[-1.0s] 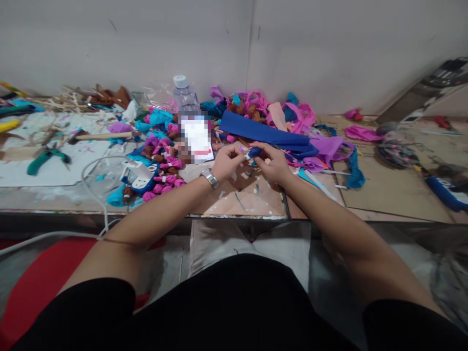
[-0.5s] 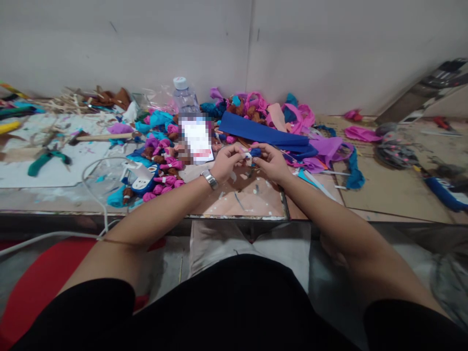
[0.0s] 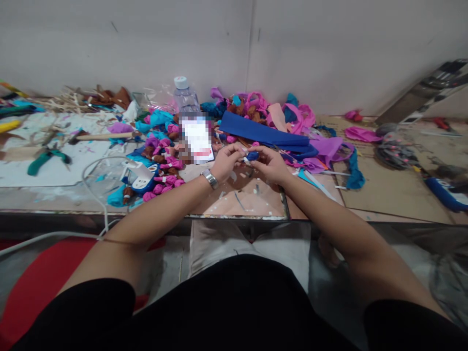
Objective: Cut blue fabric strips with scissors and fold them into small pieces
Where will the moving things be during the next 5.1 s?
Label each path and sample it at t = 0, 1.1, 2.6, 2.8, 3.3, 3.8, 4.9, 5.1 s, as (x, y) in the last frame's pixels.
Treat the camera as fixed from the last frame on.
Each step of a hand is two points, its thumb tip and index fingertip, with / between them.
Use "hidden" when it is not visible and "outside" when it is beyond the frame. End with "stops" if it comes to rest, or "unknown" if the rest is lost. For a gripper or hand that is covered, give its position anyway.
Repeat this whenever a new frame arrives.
small blue fabric bundle with white tie: (252, 156) (255, 155) (255, 165) (255, 166) (255, 165) (254, 155) stops
left hand: (246, 154)/(241, 155) (250, 153)/(247, 153) (252, 162)/(250, 172) (252, 163)/(251, 171) (251, 164)/(248, 174) (249, 151)/(248, 162) (253, 154)/(248, 157) (253, 154)/(248, 159)
right hand: (250, 163)/(248, 151) (256, 154)/(254, 146) (253, 160)/(254, 162) (254, 162)/(255, 163) (252, 156)/(256, 161) (251, 158)/(253, 151) (251, 158)/(257, 148) (251, 157)/(259, 145)

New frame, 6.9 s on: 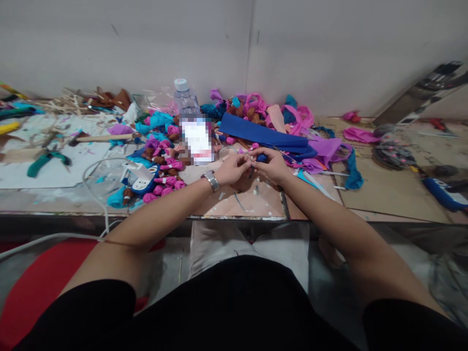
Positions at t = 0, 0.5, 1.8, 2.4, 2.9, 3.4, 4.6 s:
left hand: (256, 162)/(249, 170) (253, 160)/(250, 168) (252, 156)/(246, 164) (253, 156)/(246, 163) (253, 157)/(247, 162) stops
right hand: (250, 164)/(249, 156) (249, 165)/(250, 155) (254, 156)/(258, 150) (251, 161)/(258, 153) stops

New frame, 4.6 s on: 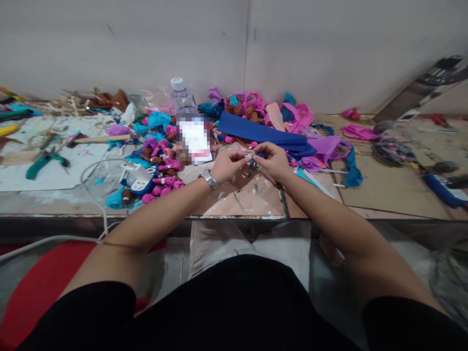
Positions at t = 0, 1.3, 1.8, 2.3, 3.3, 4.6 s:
right hand: (251, 156)/(254, 153) (252, 158)/(253, 152) (252, 156)/(254, 151) (251, 157)/(254, 151) (251, 158)/(254, 151) (250, 165)/(250, 161)

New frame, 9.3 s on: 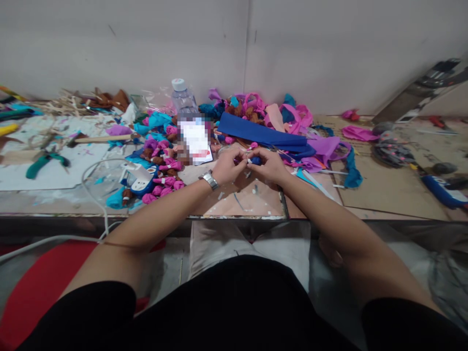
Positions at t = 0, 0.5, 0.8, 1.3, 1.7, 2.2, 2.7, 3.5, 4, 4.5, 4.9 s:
right hand: (248, 166)/(248, 159) (247, 165)/(249, 154) (249, 162)/(249, 149) (251, 158)/(250, 145) (250, 160)/(248, 155) (250, 160)/(249, 155) (250, 158)/(251, 155) (250, 158)/(252, 156) (250, 159)/(251, 158) (250, 158)/(251, 156) (249, 161)/(249, 147)

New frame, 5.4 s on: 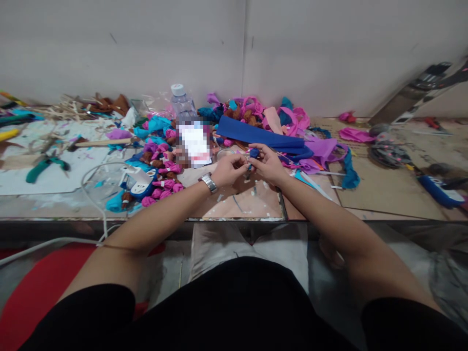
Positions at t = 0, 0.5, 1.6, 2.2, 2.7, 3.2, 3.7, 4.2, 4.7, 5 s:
right hand: (248, 160)/(249, 147) (248, 160)/(249, 150) (247, 163)/(250, 147) (247, 163)/(249, 148) (247, 163)/(249, 148) (248, 160)/(249, 150) (247, 163)/(250, 155) (247, 163)/(250, 154) (246, 167)/(246, 159) (246, 166)/(247, 162)

